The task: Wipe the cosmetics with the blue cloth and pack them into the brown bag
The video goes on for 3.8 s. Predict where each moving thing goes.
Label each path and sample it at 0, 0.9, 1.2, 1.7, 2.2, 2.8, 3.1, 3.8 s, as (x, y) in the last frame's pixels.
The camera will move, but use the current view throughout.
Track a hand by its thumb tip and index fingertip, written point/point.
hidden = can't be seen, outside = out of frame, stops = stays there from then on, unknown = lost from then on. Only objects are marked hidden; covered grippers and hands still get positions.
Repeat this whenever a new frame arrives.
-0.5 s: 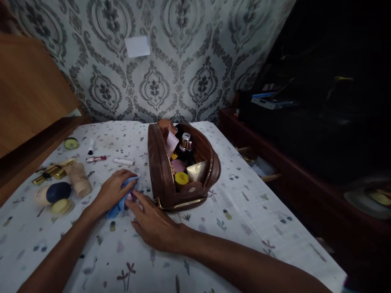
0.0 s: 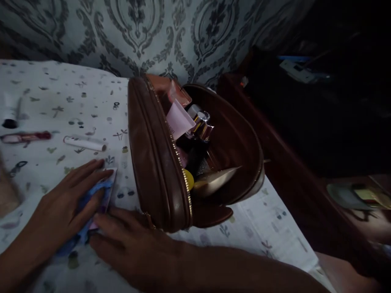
blue cloth: (86, 213) (85, 215) (84, 219) (90, 215) outside outside outside outside
pink cosmetic tube: (103, 203) (95, 203) (94, 207) (99, 185) stops
peach bottle with navy cap: outside outside outside outside outside (16, 191) stops
beige foundation tube: (6, 191) (6, 191) (6, 191) (6, 191) (6, 191) (10, 160) outside outside
left hand: (100, 193)/(113, 172) (90, 181)/(101, 174) (88, 182)/(100, 177) (88, 181)/(99, 176) outside outside/(3, 169) outside outside
right hand: (109, 251)/(95, 238) (119, 241)/(94, 245) (109, 253)/(84, 253) (113, 243)/(92, 233) (106, 253)/(93, 238) stops

